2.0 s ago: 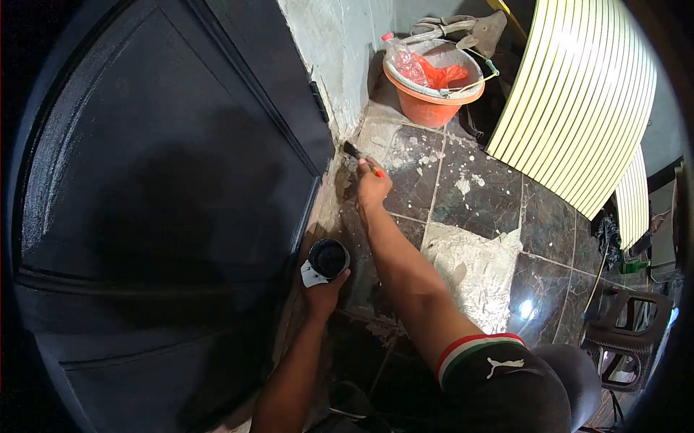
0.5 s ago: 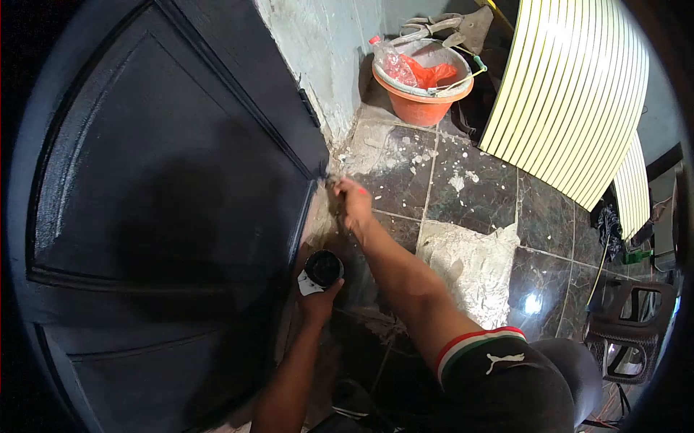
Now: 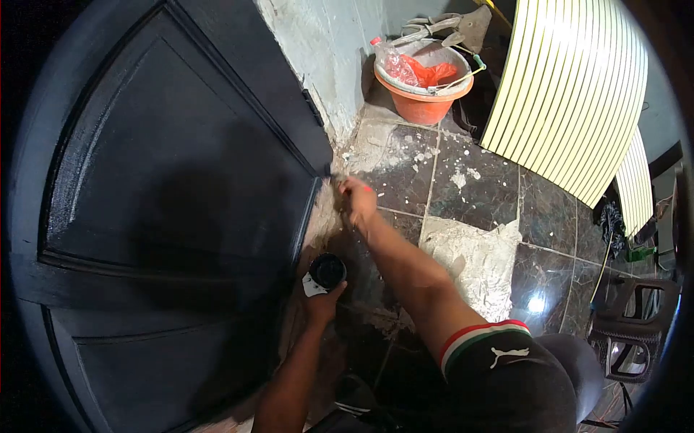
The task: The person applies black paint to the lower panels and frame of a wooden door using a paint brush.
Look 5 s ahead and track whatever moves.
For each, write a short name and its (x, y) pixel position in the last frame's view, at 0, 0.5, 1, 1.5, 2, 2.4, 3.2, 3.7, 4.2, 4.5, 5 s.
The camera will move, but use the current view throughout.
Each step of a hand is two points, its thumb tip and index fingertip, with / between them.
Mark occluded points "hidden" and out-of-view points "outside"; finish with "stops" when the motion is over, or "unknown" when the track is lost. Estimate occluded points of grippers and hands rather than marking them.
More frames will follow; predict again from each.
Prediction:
paint brush with red-tipped handle: (343, 182) (335, 203) (316, 280) (353, 171) (313, 273) (331, 237) (318, 258) (344, 232) (296, 342) (302, 336) (311, 341)
small can of black paint: (326, 273) (334, 300) (316, 333) (312, 334) (311, 332) (311, 333) (306, 329) (307, 321) (296, 323) (295, 325) (304, 318)
left hand: (344, 285)/(320, 269) (354, 314)/(332, 292) (337, 350)/(315, 323) (334, 348)/(308, 319) (336, 350)/(308, 320) (336, 349)/(306, 316) (327, 343)/(305, 319) (330, 338)/(297, 305) (316, 335)/(269, 310) (317, 335)/(271, 308) (320, 334)/(277, 305)
right hand: (347, 184)/(342, 184) (338, 196)/(334, 201) (321, 275)/(319, 276) (357, 174)/(352, 175) (320, 269)/(317, 275) (339, 231)/(333, 238) (330, 255)/(328, 259) (351, 231)/(362, 227) (311, 346)/(294, 338) (306, 335)/(291, 330) (317, 340)/(303, 332)

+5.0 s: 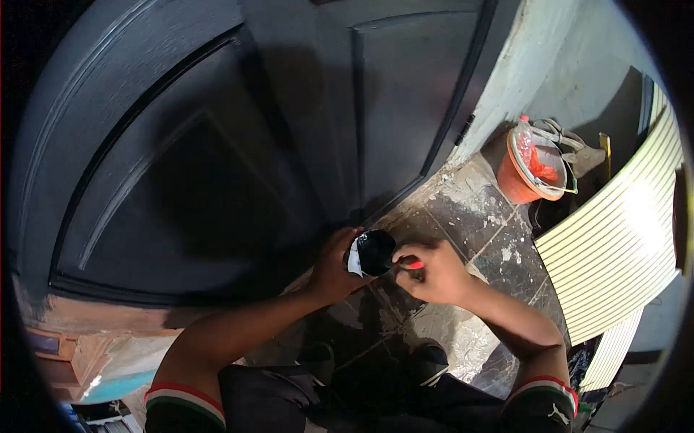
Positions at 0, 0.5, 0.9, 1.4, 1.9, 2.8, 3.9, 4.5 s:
paint brush with red-tipped handle: (399, 265) (455, 190) (433, 214) (400, 230) (446, 193) (458, 193) (445, 187) (454, 185)
small can of black paint: (373, 253) (378, 244) (369, 286) (371, 274) stops
left hand: (372, 275)/(361, 229) (389, 269)/(373, 232) (378, 305)/(369, 274) (380, 296)/(373, 263) (377, 298)/(368, 263) (372, 296)/(369, 261) stops
right hand: (404, 268)/(401, 254) (468, 192)/(466, 186) (440, 221)/(438, 216) (405, 237)/(401, 233) (446, 200)/(444, 199) (458, 196)/(456, 194) (450, 189)/(447, 189) (457, 188)/(453, 188)

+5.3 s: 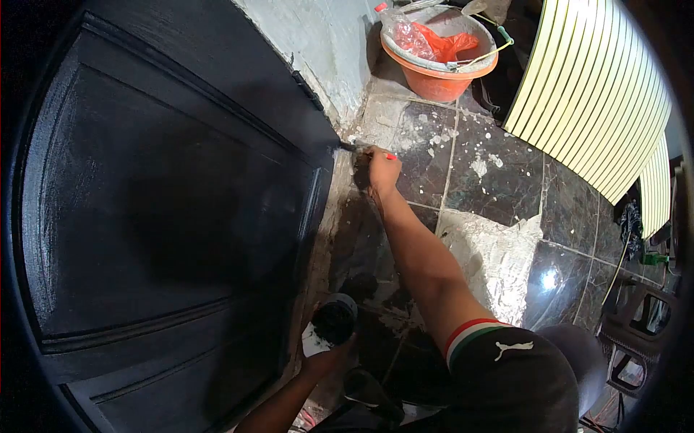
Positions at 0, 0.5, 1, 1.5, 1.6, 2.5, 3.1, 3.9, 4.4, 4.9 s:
paint brush with red-tipped handle: (362, 150) (351, 174) (358, 164) (365, 161) (359, 162) (366, 157) (350, 183) (363, 145) (353, 172) (350, 188)
right hand: (371, 149)/(366, 151) (360, 177)/(353, 181) (367, 162)/(357, 167) (375, 162)/(368, 163) (366, 164)/(360, 165) (374, 159)/(368, 160) (357, 167)/(353, 175) (368, 142)/(362, 142) (360, 165)/(354, 168) (356, 178)/(352, 184)

